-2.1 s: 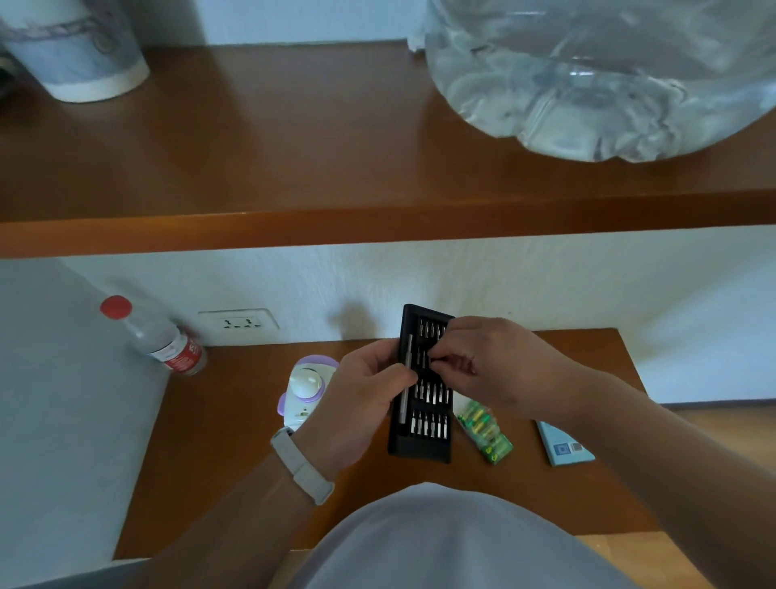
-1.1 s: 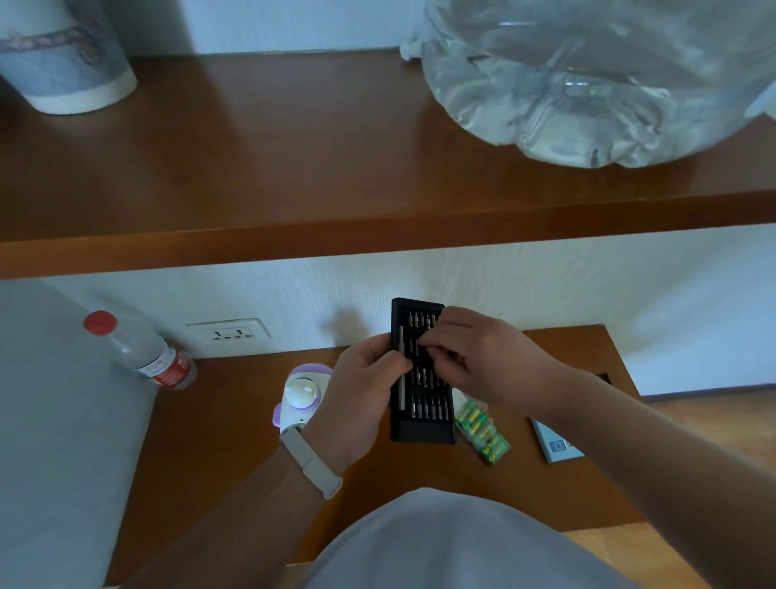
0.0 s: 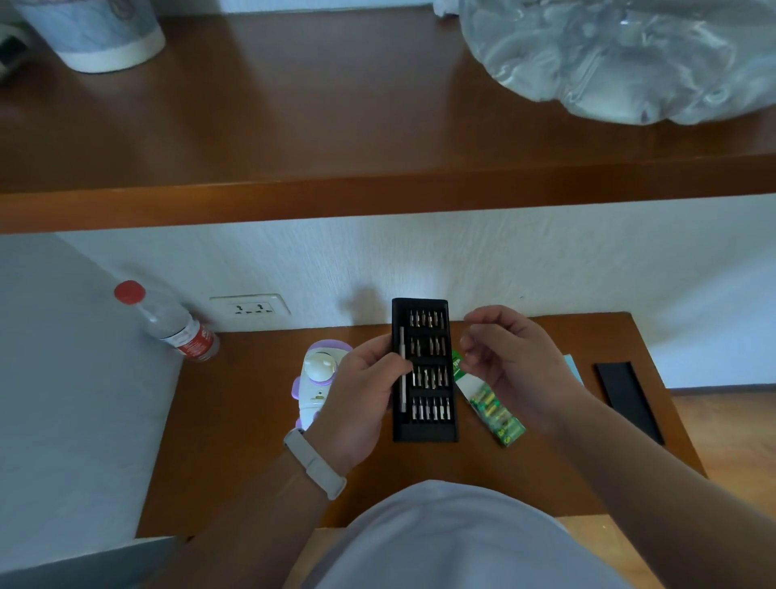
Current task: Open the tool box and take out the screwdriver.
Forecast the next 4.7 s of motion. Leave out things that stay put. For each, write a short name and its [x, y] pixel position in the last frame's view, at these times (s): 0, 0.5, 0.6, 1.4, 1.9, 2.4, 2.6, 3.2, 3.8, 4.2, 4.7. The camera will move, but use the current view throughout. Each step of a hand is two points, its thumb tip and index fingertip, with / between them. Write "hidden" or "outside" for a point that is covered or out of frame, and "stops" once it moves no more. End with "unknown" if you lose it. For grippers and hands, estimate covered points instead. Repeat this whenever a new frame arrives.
black screwdriver bit tray: [424, 369] [421, 363] [422, 365] [442, 383] [462, 380] [488, 377] [500, 375] [493, 384] [450, 412] [432, 414] [425, 416]
slim silver screwdriver: [403, 369] [403, 369] [403, 369] [413, 392] [437, 393] [470, 392] [483, 390] [462, 381] [418, 404] [394, 419] [398, 387]
left hand: [406, 363]/[429, 343] [402, 360]/[420, 332] [406, 361]/[410, 321] [424, 370]/[413, 340] [444, 371]/[433, 342] [478, 362]/[461, 349] [486, 357]/[471, 348] [451, 355]/[450, 344] [404, 376]/[410, 367] [378, 389]/[388, 376] [391, 388]/[396, 380]
right hand: [470, 332]/[465, 324] [443, 323]/[406, 346] [436, 329]/[401, 342] [434, 348]/[418, 353] [457, 349]/[442, 355] [483, 347]/[470, 353] [495, 345]/[484, 351] [497, 361]/[486, 367] [447, 393]/[455, 412] [433, 397]/[457, 401] [441, 396]/[430, 384]

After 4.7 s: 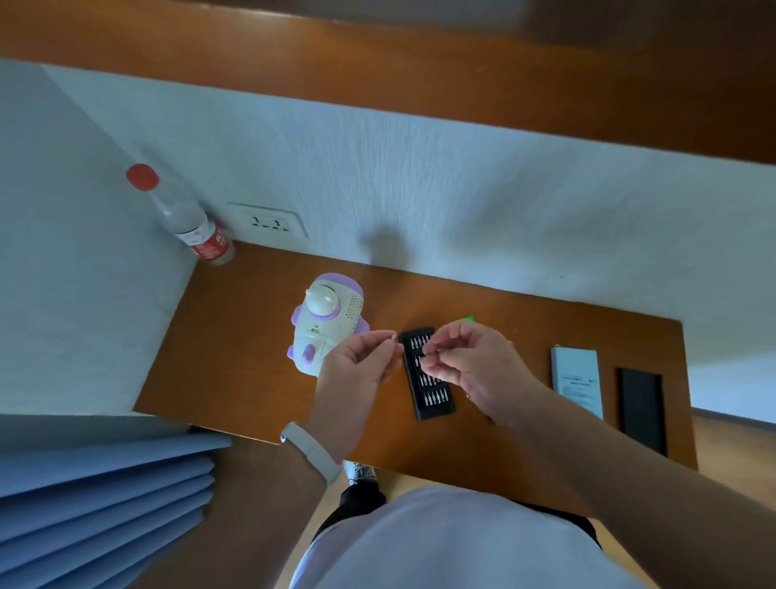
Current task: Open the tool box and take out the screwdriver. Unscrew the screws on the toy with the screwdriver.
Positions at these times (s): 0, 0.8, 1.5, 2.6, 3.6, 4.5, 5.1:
slim silver screwdriver: [395, 342] [411, 349] [401, 364] [325, 322] [334, 296] [249, 325] [247, 335]
white and purple toy: [327, 322] [327, 322] [327, 322] [321, 326] [331, 323] [236, 297] [225, 303]
small metal screwdriver bit: [429, 353] [421, 343] [403, 360] hidden hidden hidden hidden
left hand: [389, 341]/[396, 334] [409, 346]/[420, 343] [395, 360]/[401, 365] [293, 324]/[283, 316] [315, 342]/[320, 297] [239, 335]/[179, 268] [234, 343]/[161, 278]
right hand: [441, 361]/[432, 346] [427, 336]/[414, 345] [406, 356]/[400, 363] [324, 334]/[315, 357] [335, 307]/[323, 325] [234, 325]/[269, 346] [233, 336]/[271, 358]

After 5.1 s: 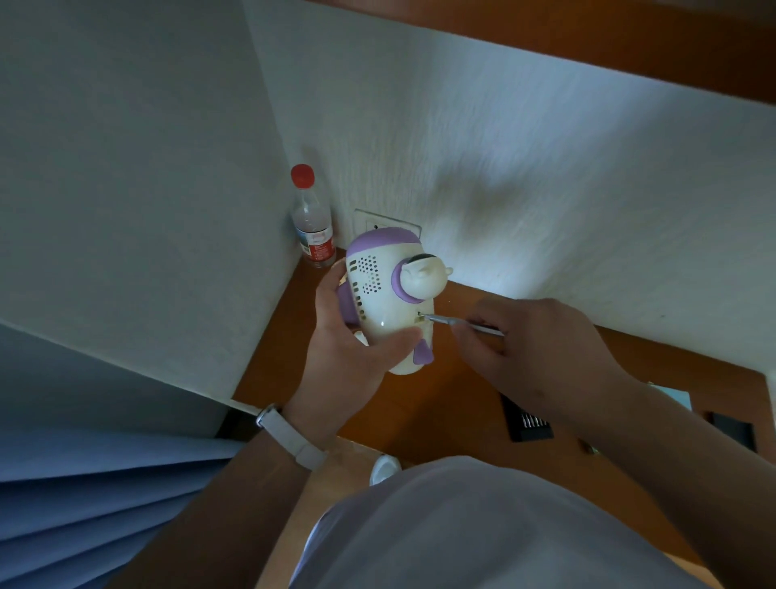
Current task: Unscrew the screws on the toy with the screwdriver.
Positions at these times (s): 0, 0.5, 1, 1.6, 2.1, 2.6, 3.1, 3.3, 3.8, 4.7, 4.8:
slim silver screwdriver: [467, 324] [479, 322] [489, 321] [578, 351] [648, 377] [704, 404] [765, 431] outside [716, 354] [609, 326] [611, 329]
white and purple toy: [390, 298] [403, 291] [411, 287] [507, 301] [597, 323] [646, 353] [692, 372] [732, 377] [674, 289] [545, 254] [553, 257]
left hand: [414, 334]/[352, 266] [430, 331]/[368, 257] [438, 328]/[381, 254] [535, 352]/[479, 256] [616, 383]/[563, 268] [666, 417]/[598, 289] [703, 432]/[646, 305] [732, 436]/[687, 310] [647, 351]/[676, 249] [559, 331]/[524, 203] [565, 334]/[539, 208]
right hand: [458, 323]/[483, 348] [470, 314]/[513, 344] [474, 322]/[494, 331] [565, 340]/[581, 368] [632, 360]/[682, 410] [689, 376]/[731, 436] [741, 418]/outside [767, 416]/[765, 427] [698, 349]/[719, 369] [593, 320]/[616, 344] [592, 325]/[621, 345]

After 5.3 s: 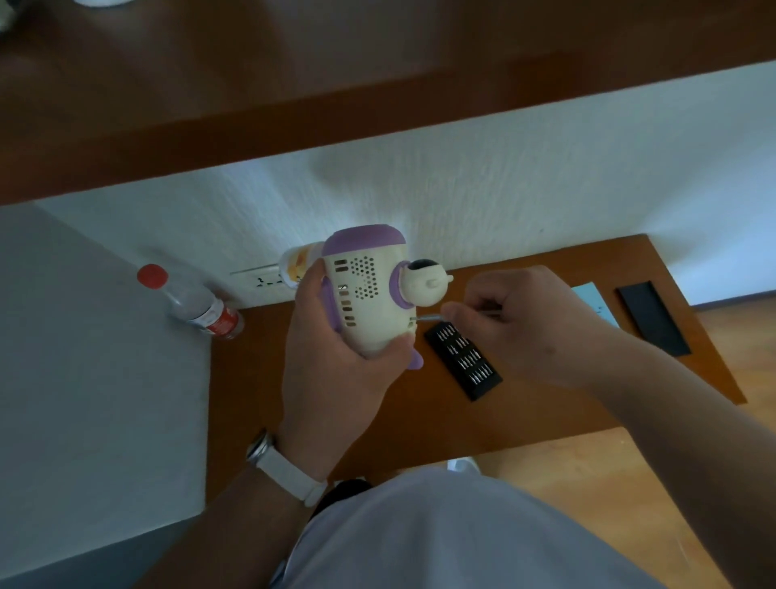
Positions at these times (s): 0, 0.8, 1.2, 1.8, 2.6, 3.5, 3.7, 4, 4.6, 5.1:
slim silver screwdriver: [457, 316] [499, 293] [495, 277] [502, 282] [484, 284] [494, 311] [496, 311] [491, 316] [472, 334] [450, 330]
white and purple toy: [372, 293] [417, 264] [425, 246] [422, 247] [413, 251] [411, 273] [408, 276] [402, 276] [383, 298] [361, 305]
left hand: [422, 347]/[341, 258] [452, 318]/[393, 229] [462, 299]/[403, 208] [459, 301]/[399, 211] [450, 303]/[389, 216] [449, 330]/[384, 239] [444, 333]/[384, 243] [439, 334]/[377, 245] [428, 345]/[349, 256] [397, 341]/[325, 266]
right hand: [446, 308]/[474, 333] [486, 285]/[511, 308] [492, 265]/[518, 302] [493, 280]/[512, 299] [485, 274]/[511, 310] [489, 297]/[514, 333] [479, 310]/[502, 321] [480, 310]/[508, 339] [458, 334]/[478, 346] [454, 329]/[458, 346]

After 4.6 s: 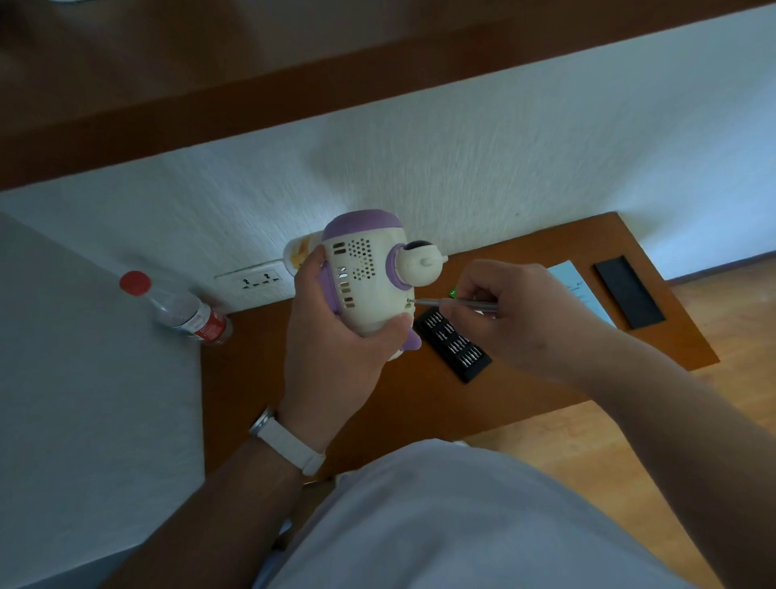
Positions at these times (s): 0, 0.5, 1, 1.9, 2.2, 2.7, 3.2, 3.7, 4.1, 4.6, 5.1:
slim silver screwdriver: [457, 304] [437, 302] [415, 336] [414, 354] [412, 355] [419, 361] stops
white and purple toy: [370, 277] [349, 288] [319, 313] [286, 341] [293, 336] [338, 305] [379, 280] [372, 286] [365, 294] [344, 312] [287, 356]
left hand: [416, 319]/[334, 239] [386, 320]/[310, 253] [353, 339]/[282, 284] [314, 364]/[254, 317] [324, 360]/[263, 310] [373, 334]/[305, 272] [427, 317]/[345, 242] [419, 329]/[333, 248] [415, 337]/[332, 254] [386, 338]/[307, 277] [315, 370]/[250, 334]
right hand: [444, 306]/[464, 316] [439, 303]/[445, 318] [418, 349]/[428, 362] [415, 362]/[426, 365] [416, 363]/[430, 366] [415, 326]/[415, 326] [420, 310]/[421, 313] [415, 312]/[414, 319] [408, 319]/[411, 325] [404, 334]/[403, 336] [399, 363]/[400, 366]

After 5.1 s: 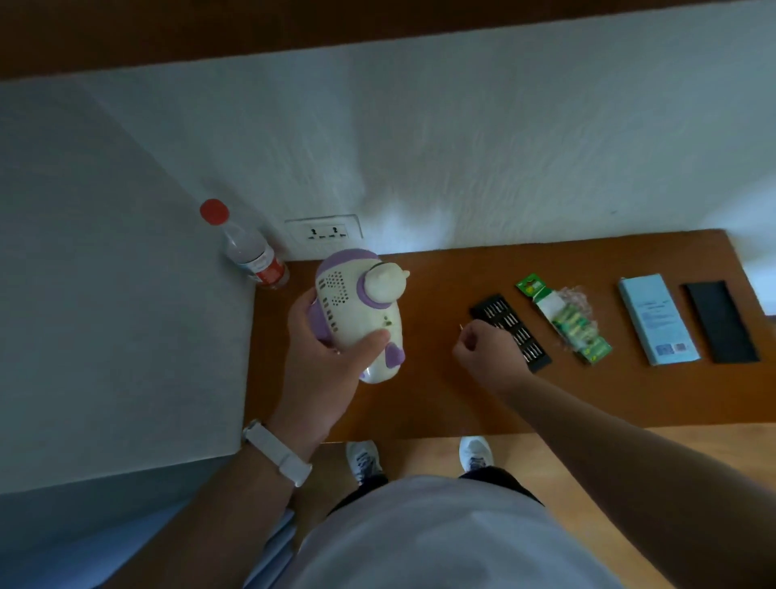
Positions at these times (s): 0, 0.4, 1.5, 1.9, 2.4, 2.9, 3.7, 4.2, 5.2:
white and purple toy: [360, 315] [361, 322] [484, 262] [521, 244] [558, 230] [566, 185] [558, 241] [538, 245] [486, 224]
left hand: [389, 335]/[325, 285] [385, 348]/[327, 294] [512, 305]/[449, 222] [551, 303]/[483, 205] [584, 287]/[524, 182] [571, 268]/[508, 141] [548, 330]/[502, 204] [534, 324]/[486, 202] [486, 288]/[437, 188]
right hand: [457, 345]/[459, 348] [456, 348]/[461, 350] [518, 299]/[499, 283] [549, 280]/[545, 236] [574, 282]/[590, 229] [594, 245]/[599, 191] [539, 311]/[636, 201] [556, 322]/[619, 212] [516, 281]/[515, 207]

